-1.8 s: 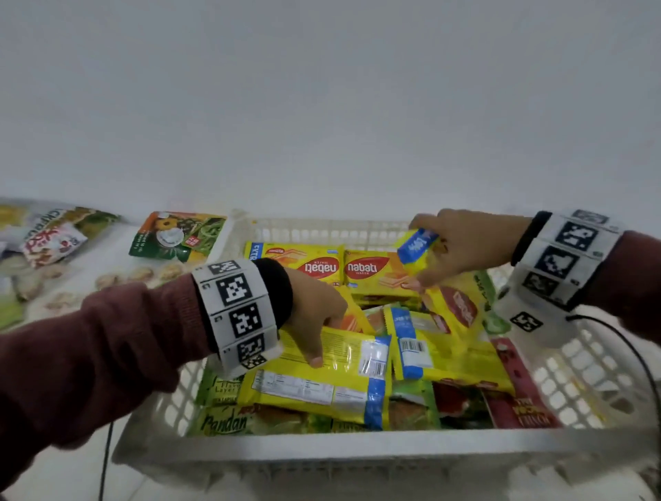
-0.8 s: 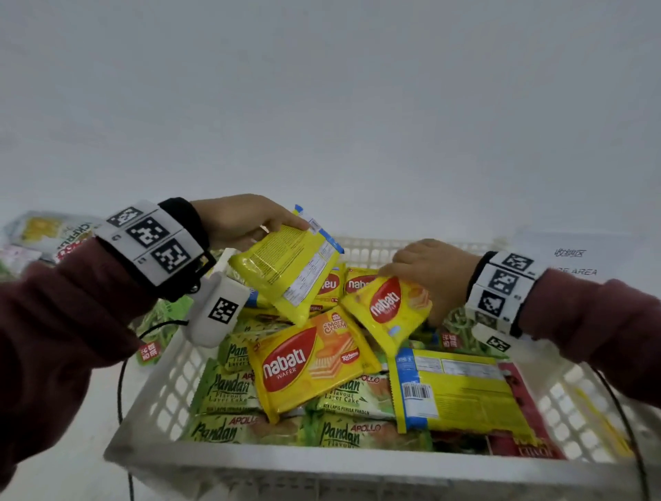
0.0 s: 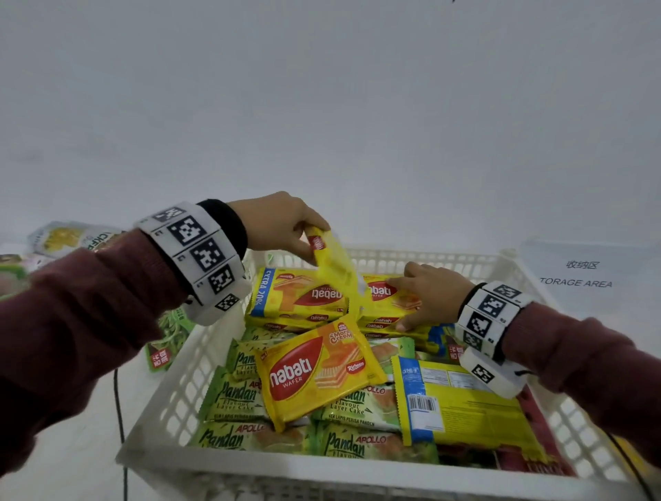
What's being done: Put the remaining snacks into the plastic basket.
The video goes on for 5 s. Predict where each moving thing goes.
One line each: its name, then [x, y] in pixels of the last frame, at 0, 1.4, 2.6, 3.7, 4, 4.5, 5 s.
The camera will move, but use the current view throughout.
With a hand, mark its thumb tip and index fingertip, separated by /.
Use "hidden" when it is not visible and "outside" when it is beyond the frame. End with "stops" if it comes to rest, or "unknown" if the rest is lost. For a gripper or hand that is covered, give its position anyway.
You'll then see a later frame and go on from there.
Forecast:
yellow Nabati wafer pack: [336, 263] [325, 299] [295, 293] [295, 293] [295, 293] [295, 293] [321, 285]
yellow Nabati wafer pack: [318, 367] [318, 367] [335, 393] [303, 383] [307, 387] [287, 386] [292, 386]
yellow Nabati wafer pack: [465, 405] [465, 405] [438, 383] [397, 359] [390, 362] [390, 359] [395, 358]
left hand: [318, 258]/[329, 232] [287, 299]/[346, 267] [348, 407]/[366, 318] [273, 397]/[337, 317] [267, 397]/[335, 325] [318, 374]/[329, 321] [309, 346]/[332, 289]
right hand: [390, 326]/[382, 274] [394, 326]/[383, 275] [436, 423]/[384, 348] [469, 412]/[439, 344] [419, 416]/[372, 334] [409, 402]/[364, 333] [410, 397]/[368, 326]

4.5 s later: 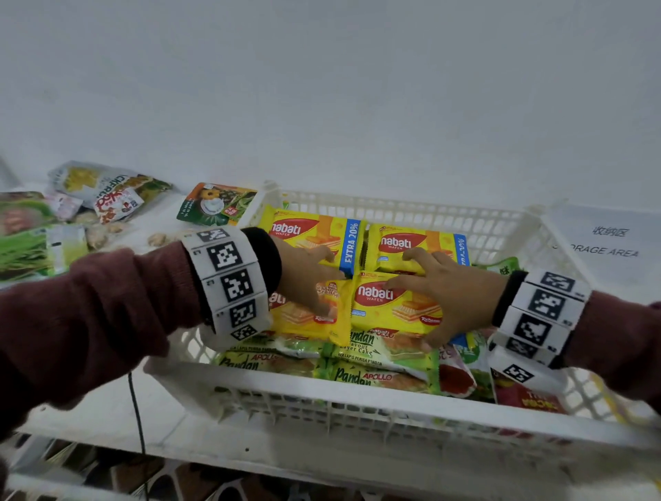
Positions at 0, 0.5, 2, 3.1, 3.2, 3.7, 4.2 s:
yellow Nabati wafer pack: [310, 236] [337, 230] [313, 231] stops
yellow Nabati wafer pack: [305, 308] [296, 293] stops
left hand: [330, 315]/[343, 268] [323, 288]/[347, 236] [347, 292]/[358, 249] outside outside outside outside
right hand: [417, 346]/[377, 281] [418, 342]/[381, 275] [423, 302]/[388, 260] outside outside [6, 295]/outside [20, 280]/[2, 247]

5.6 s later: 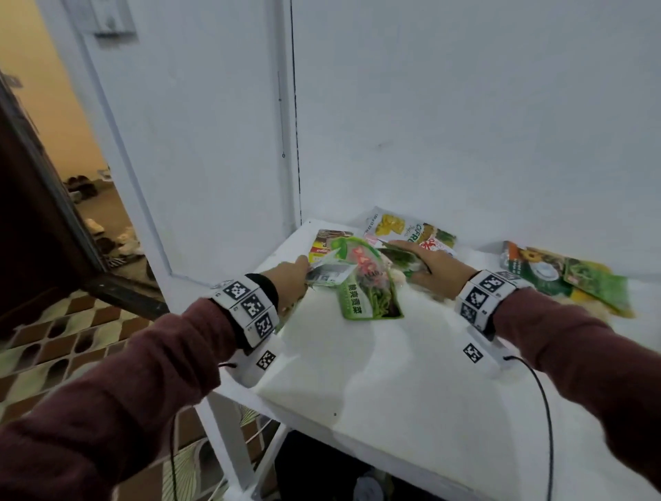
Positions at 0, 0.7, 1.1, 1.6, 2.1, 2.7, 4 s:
white and green vegetable pouch: [403, 260] [655, 256] outside outside outside outside outside
white and green vegetable pouch: [330, 273] [590, 205] outside outside outside hidden outside
white and green vegetable pouch: hidden [585, 198] outside outside hidden hidden outside
green vegetable pouch with red label: hidden [527, 287] outside outside outside stops
left hand: [303, 282]/[301, 270] [560, 247]/[547, 235] outside outside outside outside outside
right hand: [410, 273]/[389, 241] outside outside outside outside outside outside

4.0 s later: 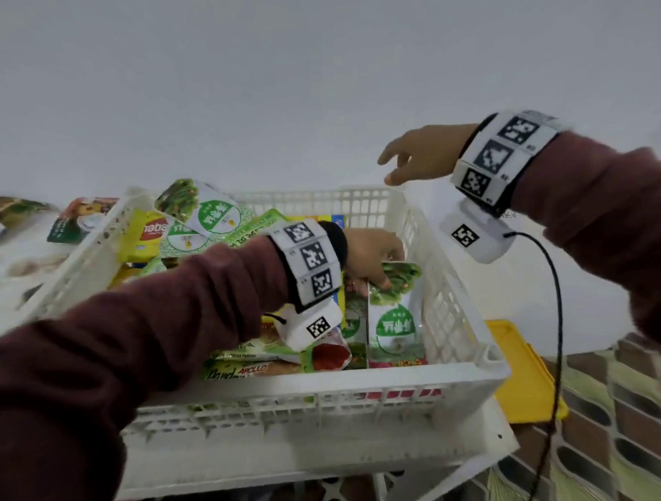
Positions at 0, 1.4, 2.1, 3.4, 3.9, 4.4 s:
white and green vegetable pouch: [395, 315] [416, 340] stops
white and green vegetable pouch: [205, 210] [220, 217] [256, 180] [388, 343] [364, 342] [364, 342]
white and green vegetable pouch: [186, 243] [186, 243] [186, 243] [186, 243] [166, 224] [149, 208]
green vegetable pouch with red label: [253, 229] [363, 187] [366, 260] [381, 262] stops
green Pandan cake packet: [172, 312] [172, 312] [172, 312] [172, 312] [172, 312] [181, 322]
left hand: [389, 281]/[398, 260] [214, 228]/[222, 192] [254, 184]/[265, 163] [377, 362]/[408, 319] [289, 226]/[294, 223] [165, 308]/[202, 288]
right hand: [382, 176]/[379, 157] [367, 172]/[364, 151] [380, 236]/[384, 219] [422, 251]/[414, 223] [329, 211]/[323, 197] [181, 236]/[207, 220]

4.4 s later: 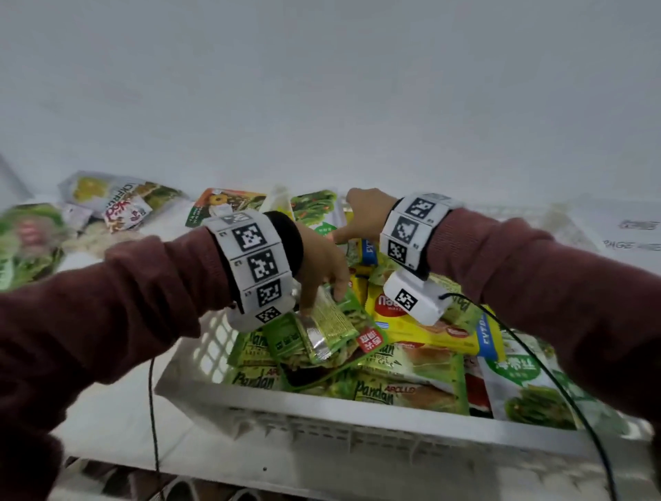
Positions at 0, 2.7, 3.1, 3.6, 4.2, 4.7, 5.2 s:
white and green vegetable pouch: [320, 212] [528, 300] stops
green vegetable pouch with red label: [320, 346] [540, 202] [617, 369] [573, 390] [558, 394] stops
green Pandan cake packet: [444, 286] [444, 286] [444, 286] [444, 286] [444, 286] [427, 293] [448, 291]
green Pandan cake packet: [325, 325] [367, 323] [367, 323] [367, 323] [339, 335] [323, 342] [326, 306]
left hand: [314, 310]/[339, 293] [517, 190]/[568, 167] [564, 354]/[610, 380] [546, 402]/[596, 379] [568, 300]/[564, 302] [308, 319]/[322, 302] [314, 296]/[317, 281]
right hand: [327, 239]/[347, 225] [606, 203]/[589, 187] [597, 273]/[606, 243] [597, 271]/[609, 259] [595, 256]/[578, 224] [417, 282]/[358, 261] [430, 270]/[402, 250]

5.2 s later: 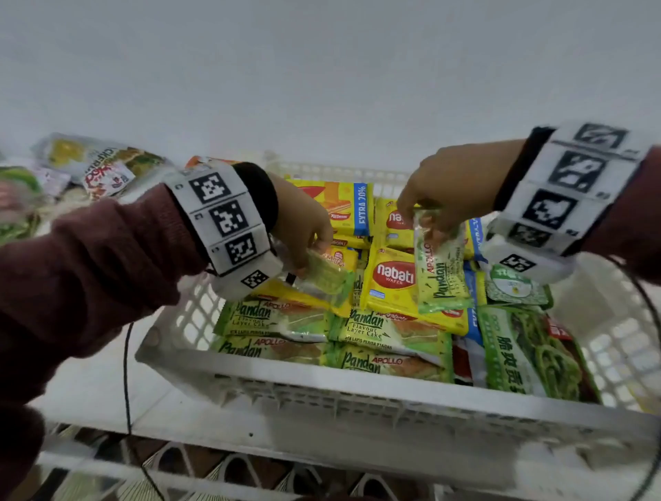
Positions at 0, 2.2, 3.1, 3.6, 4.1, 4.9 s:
yellow Nabati wafer pack: [413, 289] [395, 285] [394, 286] [393, 287] [397, 284] [399, 286]
green Pandan cake packet: [441, 263] [392, 328] stops
green Pandan cake packet: [315, 274] [305, 346] hidden hidden [273, 337] [273, 337]
left hand: [304, 267]/[307, 252] [289, 350]/[303, 314] unknown
right hand: [423, 243]/[396, 222] [394, 328]/[378, 259] [402, 326]/[368, 261] [407, 324]/[368, 262] [406, 324]/[364, 260] [397, 321]/[365, 254]

